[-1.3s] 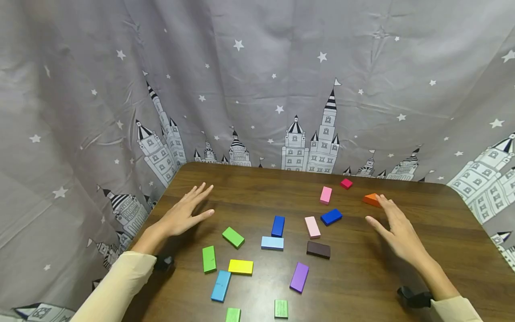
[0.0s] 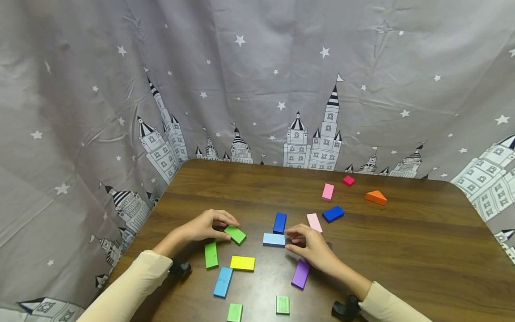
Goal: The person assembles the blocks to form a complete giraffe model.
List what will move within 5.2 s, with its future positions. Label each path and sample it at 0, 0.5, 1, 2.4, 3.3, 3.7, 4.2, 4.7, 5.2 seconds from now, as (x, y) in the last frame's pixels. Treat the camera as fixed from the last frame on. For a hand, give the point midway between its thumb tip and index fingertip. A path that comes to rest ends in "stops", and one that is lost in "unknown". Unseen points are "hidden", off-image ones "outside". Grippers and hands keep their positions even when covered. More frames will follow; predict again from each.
green rectangular block: (236, 234) (236, 235) (240, 238) (254, 245) stops
yellow rectangular block: (242, 264) (242, 264) (242, 264) (242, 264) (243, 263) (243, 263) (245, 262) (248, 259) (250, 256)
left hand: (226, 231) (225, 232) (229, 236) (243, 245) (226, 257) (227, 259) (231, 263) (231, 259) (234, 256)
right hand: (275, 239) (272, 241) (272, 242) (275, 249) stops

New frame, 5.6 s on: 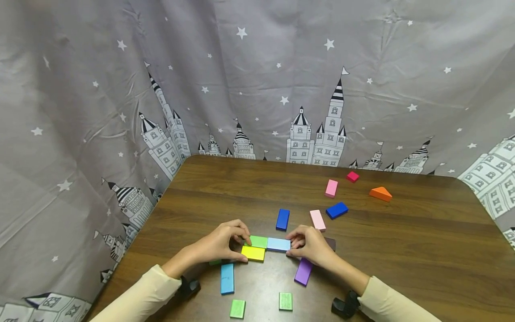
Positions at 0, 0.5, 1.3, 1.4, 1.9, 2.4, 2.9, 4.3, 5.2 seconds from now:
purple rectangular block: (303, 272) (303, 272) (303, 272) (303, 272) (303, 272) (304, 271) (303, 270) (286, 258) (279, 257)
right hand: (278, 246) (278, 246) (278, 246) (278, 246) (280, 244) (293, 260) (295, 264) (281, 261) (276, 258)

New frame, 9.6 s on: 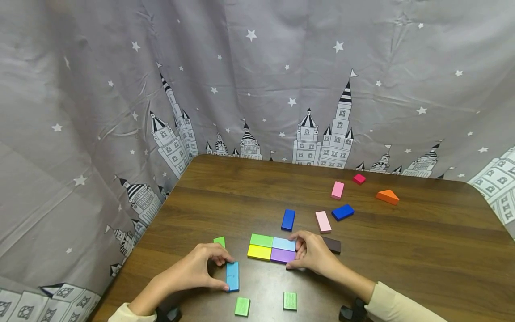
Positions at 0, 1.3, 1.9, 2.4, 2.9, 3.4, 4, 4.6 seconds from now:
sky blue rectangular block: (233, 276) (241, 270) (245, 271) (249, 271) stops
green rectangular block: (220, 243) (217, 238) (216, 239) (225, 256) stops
left hand: (222, 274) (231, 268) (235, 269) (237, 269) (239, 269) (243, 258) (246, 246) (246, 246)
right hand: (278, 253) (278, 253) (278, 253) (278, 253) (278, 252) (283, 247) (306, 235) (317, 241)

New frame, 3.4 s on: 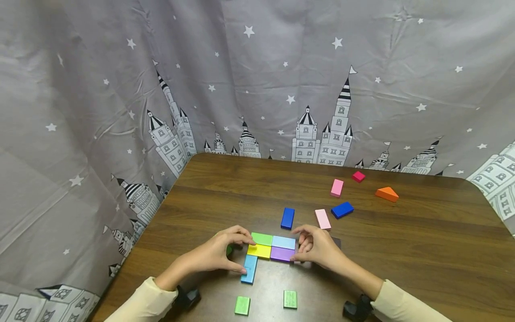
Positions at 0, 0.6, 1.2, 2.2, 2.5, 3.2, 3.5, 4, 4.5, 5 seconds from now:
dark brown rectangular block: (337, 242) (337, 242) (328, 242) (328, 247) (329, 248) (319, 260) (316, 264) (311, 272) (305, 275) (299, 276)
left hand: (242, 257) (245, 245) stops
right hand: (282, 246) (305, 233) (317, 239) (315, 246) (319, 248) (312, 258) (310, 263) (305, 270) (299, 274) (292, 275)

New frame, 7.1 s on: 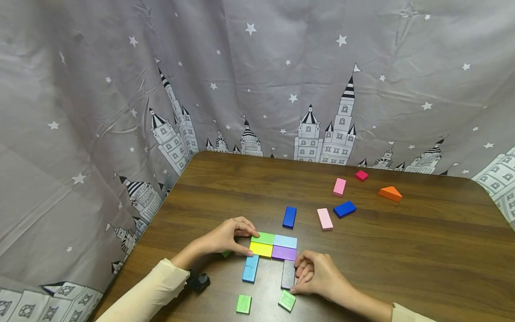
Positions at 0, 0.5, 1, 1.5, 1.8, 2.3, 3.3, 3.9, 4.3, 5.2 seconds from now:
small green square block: (243, 304) (243, 304) (243, 304) (243, 304) (243, 304) (243, 304) (244, 302) (243, 293) (245, 290) (246, 289)
left hand: (247, 245) (247, 245) (244, 243) (232, 269) (230, 289) (230, 297) (231, 302) (231, 295) (232, 292) (235, 281)
right hand: (283, 280) (285, 273) (284, 256) stops

